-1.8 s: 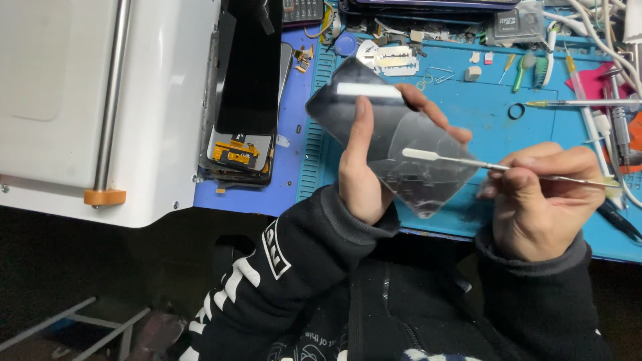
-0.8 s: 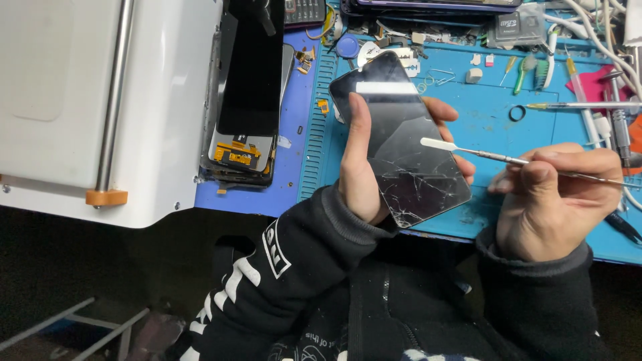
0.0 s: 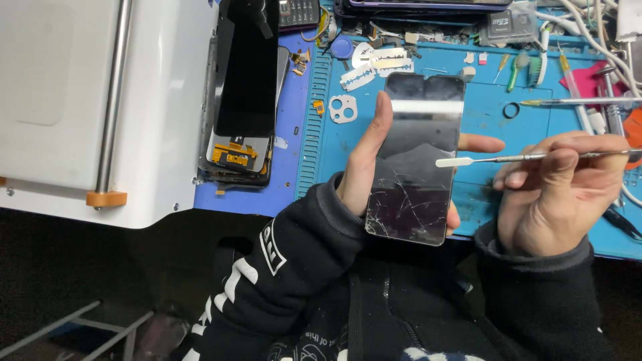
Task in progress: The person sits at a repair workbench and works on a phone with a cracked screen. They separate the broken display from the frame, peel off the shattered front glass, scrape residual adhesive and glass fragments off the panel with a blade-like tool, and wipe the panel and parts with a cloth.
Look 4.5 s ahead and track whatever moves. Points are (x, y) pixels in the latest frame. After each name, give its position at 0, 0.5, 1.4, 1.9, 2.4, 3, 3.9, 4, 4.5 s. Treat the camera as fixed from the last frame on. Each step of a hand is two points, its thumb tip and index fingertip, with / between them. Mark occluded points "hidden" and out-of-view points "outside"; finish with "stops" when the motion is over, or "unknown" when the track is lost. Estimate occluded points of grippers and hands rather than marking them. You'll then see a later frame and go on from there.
black phone display panel: (415, 158) (406, 144) (414, 154) (433, 157) (435, 161) (406, 142) (406, 140) (410, 142) (415, 150)
cracked clear glass sheet: (415, 160) (407, 146) (414, 156) (433, 159) (435, 163) (406, 144) (407, 142) (411, 144) (414, 152)
thin metal spatula tool: (540, 156) (528, 162) (538, 157) (551, 156) (564, 152) (556, 159) (544, 166) (545, 172) (540, 161)
left hand: (368, 88)/(487, 146) (362, 94)/(452, 134) (350, 95)/(474, 141) (376, 99)/(481, 126) (394, 98)/(486, 140) (346, 97)/(443, 102) (358, 108)/(446, 106) (367, 117)/(449, 105) (365, 94)/(462, 120)
right hand: (562, 159)/(563, 159) (534, 160)/(544, 164) (560, 160)/(556, 160) (581, 155)/(563, 158) (596, 158)/(582, 155) (593, 163)/(571, 164) (584, 168)/(570, 164) (588, 171)/(568, 168) (576, 158)/(550, 165)

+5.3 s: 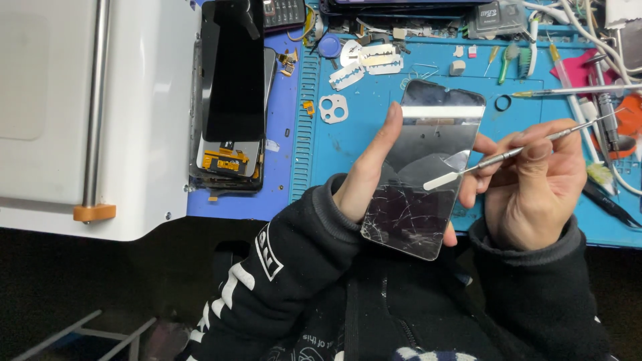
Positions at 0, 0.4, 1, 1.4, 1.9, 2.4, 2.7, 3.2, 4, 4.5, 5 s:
black phone display panel: (423, 168) (422, 155) (416, 157) (421, 170) (420, 170) (414, 154) (413, 153) (429, 167) (443, 182) (434, 176) (434, 179)
cracked clear glass sheet: (423, 170) (422, 157) (417, 159) (421, 172) (420, 172) (414, 156) (413, 155) (429, 169) (443, 184) (434, 178) (434, 180)
thin metal spatula tool: (520, 150) (530, 142) (537, 142) (535, 141) (519, 142) (467, 157) (516, 138) (543, 136) (576, 136) (571, 133) (555, 136)
left hand: (385, 95)/(486, 147) (367, 101)/(467, 135) (356, 96)/(471, 121) (381, 98)/(482, 141) (380, 98)/(481, 140) (332, 97)/(463, 112) (336, 99)/(466, 119) (388, 102)/(487, 141) (425, 115)/(506, 172) (407, 105)/(497, 145) (406, 108)/(498, 146)
right hand: (542, 149)/(526, 153) (551, 143)/(534, 149) (560, 148)/(545, 152) (559, 142)/(540, 150) (532, 142)/(519, 149) (470, 158)/(468, 155) (525, 144)/(514, 140) (569, 146)/(554, 146) (612, 139)/(598, 134) (590, 143)/(590, 137) (570, 140)/(572, 140)

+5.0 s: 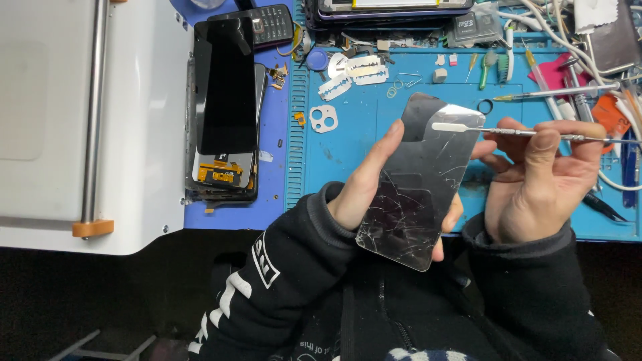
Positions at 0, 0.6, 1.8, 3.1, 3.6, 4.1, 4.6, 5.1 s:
black phone display panel: (420, 180) (416, 176) (401, 160) (268, 99) (284, 104) (306, 111) (341, 123) (368, 125)
cracked clear glass sheet: (420, 182) (416, 177) (433, 148) (569, 336) hidden hidden hidden hidden
thin metal spatula tool: (535, 134) (489, 148) (517, 150) (623, 330) (594, 313) (573, 300) outside outside
left hand: (388, 113)/(480, 146) (384, 113)/(467, 149) (417, 174)/(448, 117) (246, 31)/(287, 34) unknown
right hand: (549, 137)/(551, 137) (491, 146)/(498, 143) (481, 167)/(475, 158) (598, 330)/(584, 317) outside (566, 299)/(553, 297) outside outside

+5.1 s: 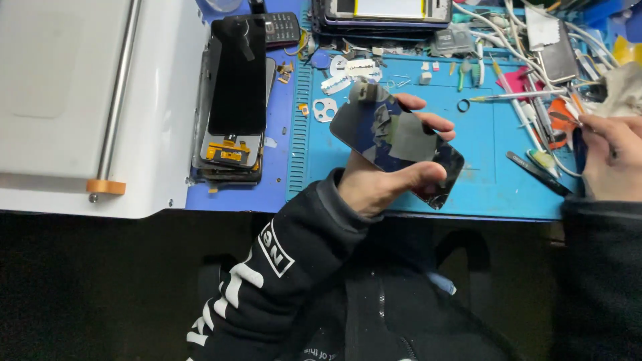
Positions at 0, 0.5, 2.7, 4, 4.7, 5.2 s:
black phone display panel: (397, 142) (399, 145) (410, 167) stops
gray cleaning cloth: (624, 95) hidden hidden (266, 226) (268, 188) (309, 252)
clear plastic spray bottle: (224, 5) (224, 5) (224, 5) hidden (342, 280) (262, 69)
left hand: (437, 171)/(419, 112) (452, 180)/(427, 105) (377, 219)/(378, 169) (218, 250)/(254, 230) (206, 206)/(254, 200) (250, 245)/(287, 244)
right hand: (589, 143)/(585, 130) (487, 182)/(530, 123) unknown

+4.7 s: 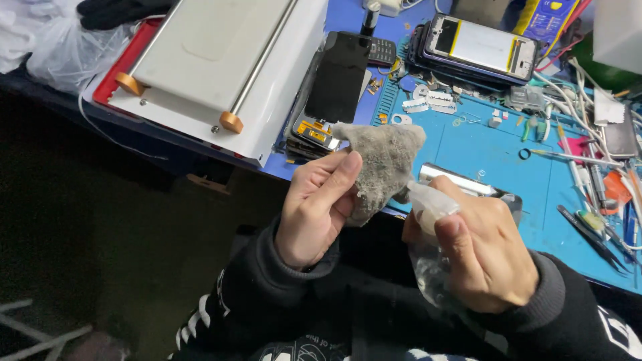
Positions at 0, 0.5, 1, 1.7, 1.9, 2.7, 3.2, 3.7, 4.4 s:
black phone display panel: (471, 196) (471, 196) (471, 196) (471, 196) (471, 196) (471, 196) (482, 209) (471, 203) (469, 206)
gray cleaning cloth: (381, 165) (389, 232) (390, 223) (470, 291) (495, 290) (612, 300) (578, 261) (568, 253) (541, 223)
clear plastic spray bottle: (437, 251) (384, 70) outside (394, 4) (394, 4) hidden hidden hidden hidden
left hand: (351, 157)/(384, 165) (360, 206)/(383, 217) (365, 207)/(383, 221) (494, 261)/(478, 275) (510, 278)/(502, 276) (526, 276)/(554, 255) (490, 236)/(500, 188) (501, 243)/(514, 222) (496, 235)/(510, 223)

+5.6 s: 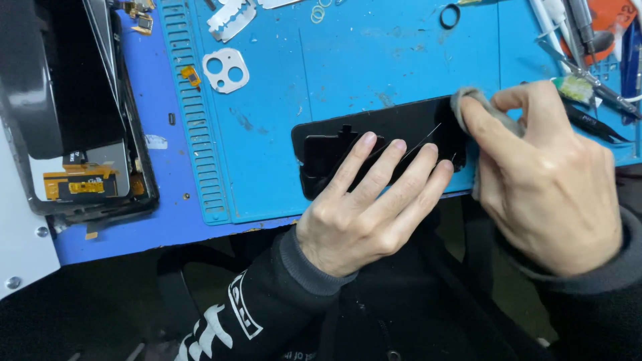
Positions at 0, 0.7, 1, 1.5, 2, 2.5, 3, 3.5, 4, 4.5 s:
gray cleaning cloth: (487, 120) (479, 114) (470, 115) (460, 114) (448, 118) (406, 119) (435, 114) (355, 131) (393, 128) (373, 161)
left hand: (419, 190)/(438, 164) (414, 190)/(429, 172) (414, 192)/(429, 172) (412, 199)/(427, 175) (412, 202)/(422, 181) (415, 206)/(417, 191) (366, 227)/(376, 200) (359, 233)/(370, 212) (359, 233)/(370, 213) (349, 252)/(361, 234)
right hand: (489, 157)/(463, 112) (499, 145)/(459, 109) (496, 145)/(451, 112) (475, 143)/(429, 114) (466, 147)/(422, 123) (441, 145)/(387, 118) (441, 135)/(391, 117) (398, 156)/(339, 130) (401, 151)/(348, 131) (410, 181)/(352, 153)

